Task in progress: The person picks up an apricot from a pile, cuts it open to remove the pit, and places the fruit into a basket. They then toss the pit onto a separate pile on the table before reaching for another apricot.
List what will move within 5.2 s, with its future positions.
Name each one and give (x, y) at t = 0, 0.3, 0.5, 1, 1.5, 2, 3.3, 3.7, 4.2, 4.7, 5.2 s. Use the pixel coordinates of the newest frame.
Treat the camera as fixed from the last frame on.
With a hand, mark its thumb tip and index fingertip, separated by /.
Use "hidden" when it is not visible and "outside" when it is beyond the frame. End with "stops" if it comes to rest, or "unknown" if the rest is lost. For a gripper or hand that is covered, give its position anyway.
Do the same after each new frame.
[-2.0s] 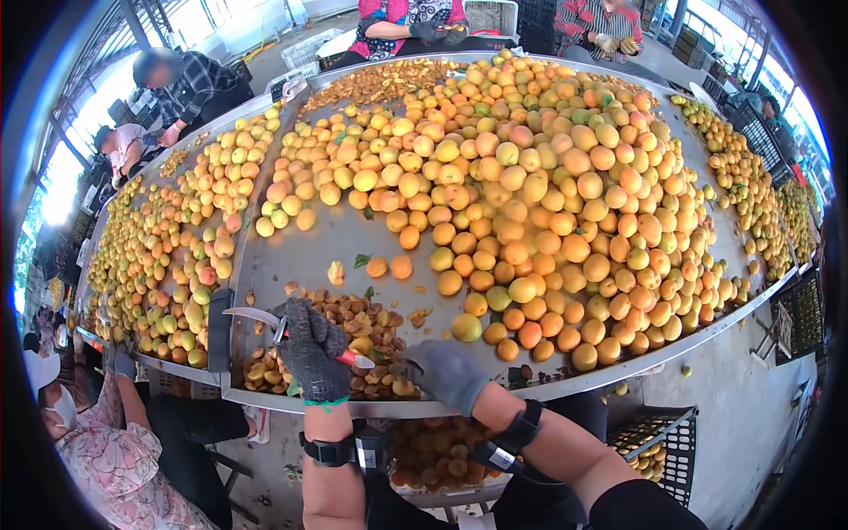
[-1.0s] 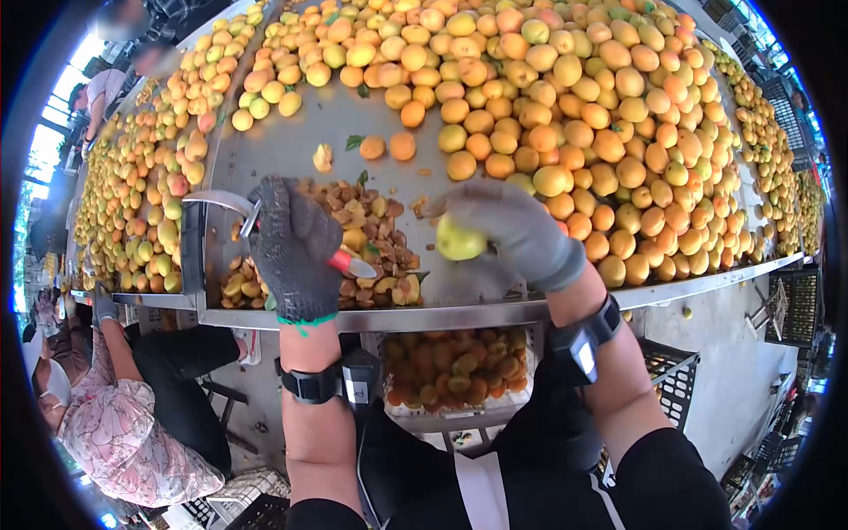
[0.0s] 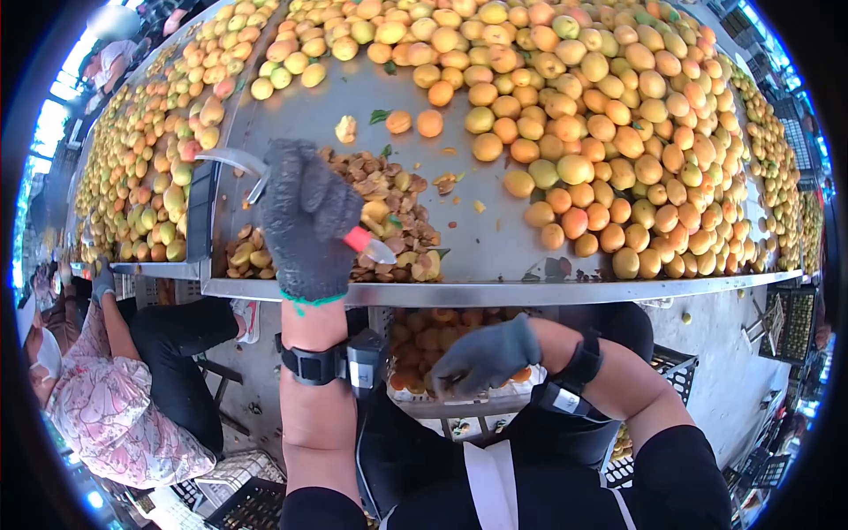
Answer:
curved knife with red handle: (294, 193) (277, 202) (267, 202) (252, 207) (248, 207) (272, 185) (296, 176) (310, 180) (448, 190) (490, 180) (496, 199)
green-yellow apricot: hidden hidden hidden hidden hidden (465, 220) (462, 204) (433, 237) (499, 186) (535, 168) (537, 184)
small yellow apricot scrap: hidden hidden hidden (451, 348) (398, 225) (433, 185) hidden hidden hidden hidden hidden
left hand: (278, 158)/(306, 147) (275, 161)/(295, 162) (261, 163)/(286, 156) (248, 162)/(268, 158) (240, 160)/(257, 168) (271, 148)/(284, 147) (289, 146)/(310, 140) (301, 141)/(322, 137) (446, 188)/(432, 178) (498, 216)/(495, 213) (498, 212)/(484, 193)
right hand: (460, 397)/(448, 396) (473, 311)/(460, 297) (471, 323)/(465, 310) (461, 350)/(455, 335) (439, 230)/(419, 213) (455, 205)/(446, 180) (480, 172)/(449, 174) (447, 207)/(415, 212) (482, 172)/(468, 148) (527, 134)/(508, 144) (554, 139)/(533, 150)

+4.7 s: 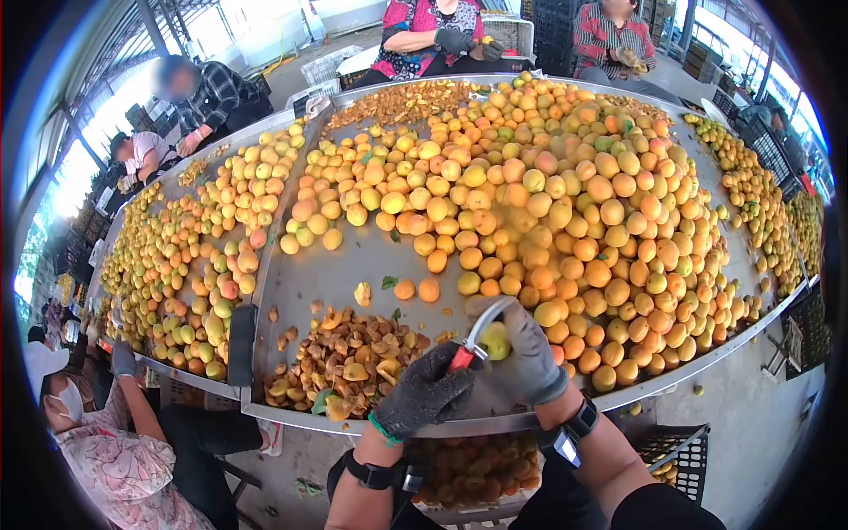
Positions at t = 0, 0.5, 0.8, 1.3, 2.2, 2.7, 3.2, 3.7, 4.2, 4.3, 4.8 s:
curved knife with red handle: (466, 351) (475, 359) (476, 356) (477, 361) (454, 363) (451, 349) (440, 351) (439, 372) (446, 376) (446, 374) (450, 365)
green-yellow apricot: (496, 342) (500, 350) (503, 347) (503, 351) (472, 356) (475, 343) (494, 317) (495, 332) stops
left hand: (472, 377)/(472, 373) (478, 369)/(466, 356) (490, 374)/(475, 356) (490, 372)/(481, 361) (492, 391)/(484, 387) (471, 363)/(448, 340) (462, 368)/(436, 322) (460, 378)/(443, 346) (469, 380)/(452, 364) (466, 376)/(449, 360) (451, 369)/(445, 351)
right hand: (489, 317)/(479, 322) (512, 312)/(499, 322) (515, 312)/(502, 319) (520, 322)/(507, 323) (478, 336)/(478, 330) (476, 321)/(467, 325) (500, 315)/(483, 291) (480, 368)/(478, 319) (480, 368)/(480, 324) (479, 368)/(479, 325) (476, 357)/(483, 322)

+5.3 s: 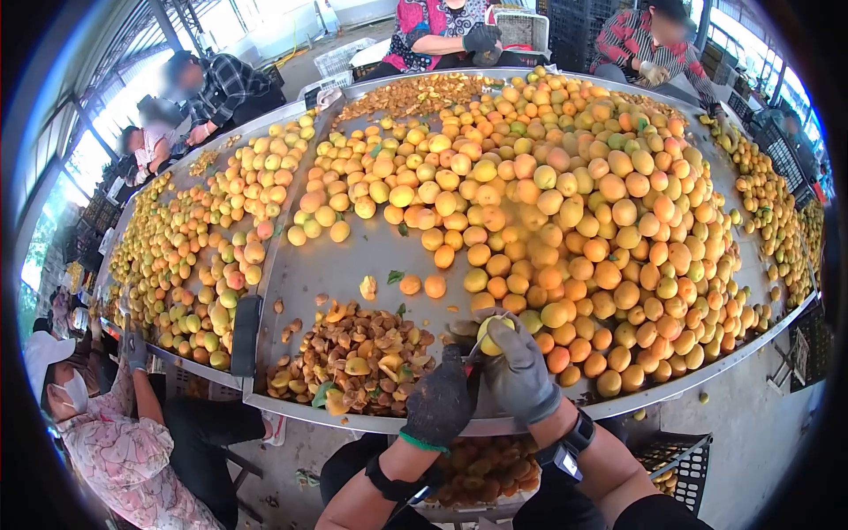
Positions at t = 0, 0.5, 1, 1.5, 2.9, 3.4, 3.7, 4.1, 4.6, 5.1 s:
curved knife with red handle: (470, 360) (456, 356) (451, 353) (450, 353) (459, 353) (457, 350) (449, 354) (453, 353) (443, 355) (451, 364)
green-yellow apricot: (496, 335) (478, 336) (469, 333) (462, 333) (478, 333) (474, 331) (469, 331) (466, 331) (459, 337) (465, 342)
left hand: (474, 374)/(455, 351) (464, 366)/(447, 342) (462, 364)/(442, 329) (454, 364)/(440, 344) (461, 357)/(452, 332) (463, 358)/(455, 328) (461, 365)/(439, 316) (453, 365)/(443, 319) (446, 362)/(425, 304) (472, 368)/(460, 312)
right hand: (493, 329)/(481, 315) (464, 348)/(466, 325) (461, 344)/(449, 329) (462, 336)/(452, 320) (482, 332)/(466, 312) (477, 336)/(462, 312) (471, 328)/(465, 311) (459, 336)/(463, 321) (441, 351)/(455, 325) (445, 361)/(459, 330)

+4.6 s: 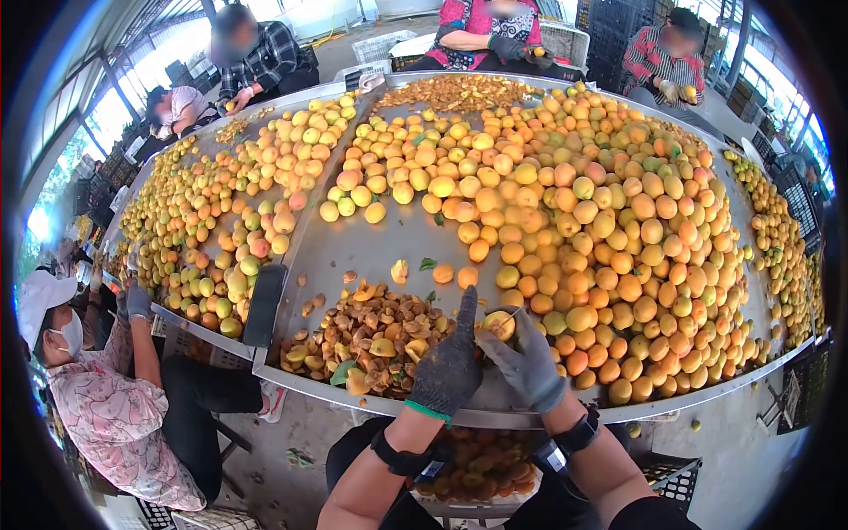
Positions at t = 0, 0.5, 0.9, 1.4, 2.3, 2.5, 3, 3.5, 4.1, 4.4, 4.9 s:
left hand: (479, 351)/(467, 291) (505, 359)/(500, 303) (496, 352)/(487, 297) (506, 360)/(507, 299) (487, 373)/(485, 312) (487, 369)/(484, 314) (496, 359)/(494, 308) (501, 369)/(510, 312) (498, 369)/(502, 312) (488, 376)/(483, 312) (484, 364)/(489, 316)
right hand: (480, 338)/(494, 315) (484, 348)/(499, 319) (481, 336)/(498, 315) (486, 343)/(500, 316) (498, 328)/(492, 326) (488, 338)/(485, 328) (486, 335)/(478, 321) (488, 345)/(488, 323) (487, 336)/(487, 319) (506, 325)/(489, 325) (502, 321)/(486, 321)

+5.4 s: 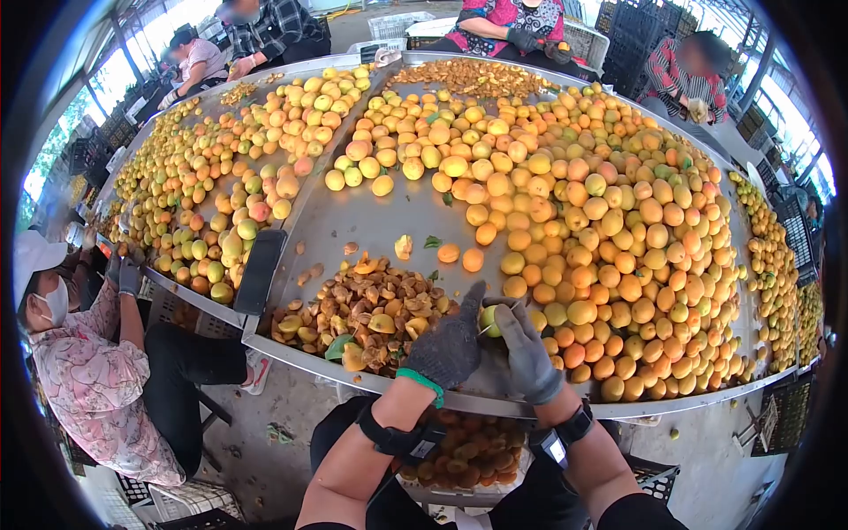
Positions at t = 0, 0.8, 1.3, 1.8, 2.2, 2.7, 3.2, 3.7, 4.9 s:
curved knife with red handle: (478, 335) (477, 334) (477, 333) (470, 304) (441, 303) (421, 306) (459, 281) (461, 289) (503, 323)
green-yellow apricot: (493, 321) (492, 321) (494, 322) (319, 279) (314, 259) stops
yellow-green apricot: (580, 313) (580, 313) (580, 313) (580, 313) (580, 313) (580, 313) (580, 313) (577, 310) (547, 316)
left hand: (472, 341)/(478, 286) (480, 337)/(491, 295) (489, 344)/(497, 290) (485, 314)/(480, 291) (474, 296)/(471, 273) (441, 282)/(446, 261) (492, 305)/(488, 279) (487, 317)/(487, 308) (519, 340)/(504, 308)
right hand: (502, 319)/(489, 304) (497, 322)/(490, 310) (491, 324)/(491, 315) (497, 315)/(492, 309) (545, 291)/(541, 282) (446, 375)/(446, 363) (461, 362)/(459, 354) (575, 322)/(576, 298) (531, 336)/(526, 313)

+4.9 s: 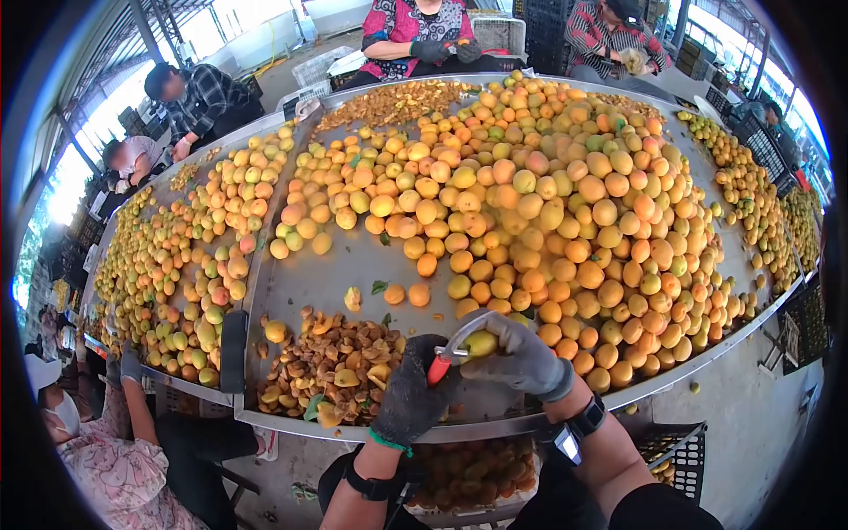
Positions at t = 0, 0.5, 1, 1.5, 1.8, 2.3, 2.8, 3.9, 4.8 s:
curved knife with red handle: (444, 358) (443, 358) (451, 365) (455, 369) (393, 331) (429, 362) (445, 379) (453, 371) (448, 361)
yellow-green apricot: (480, 344) (476, 349) (481, 352) (476, 355) (492, 321) (490, 330) (497, 333) (493, 337) (465, 335)
left hand: (464, 370)/(443, 343) (453, 366)/(442, 350) (451, 372)/(448, 358) (467, 382)/(458, 359) (431, 359)/(413, 335) (452, 375)/(445, 362) (472, 389)/(462, 381) (471, 370)/(464, 360) (470, 367)/(464, 360)
right hand: (464, 370)/(456, 347) (463, 375)/(456, 347) (465, 374)/(458, 342) (471, 373)/(457, 342) (481, 340)/(474, 312) (487, 349)/(475, 308) (493, 359)/(479, 308) (479, 363)/(479, 325) (465, 341)/(453, 324)

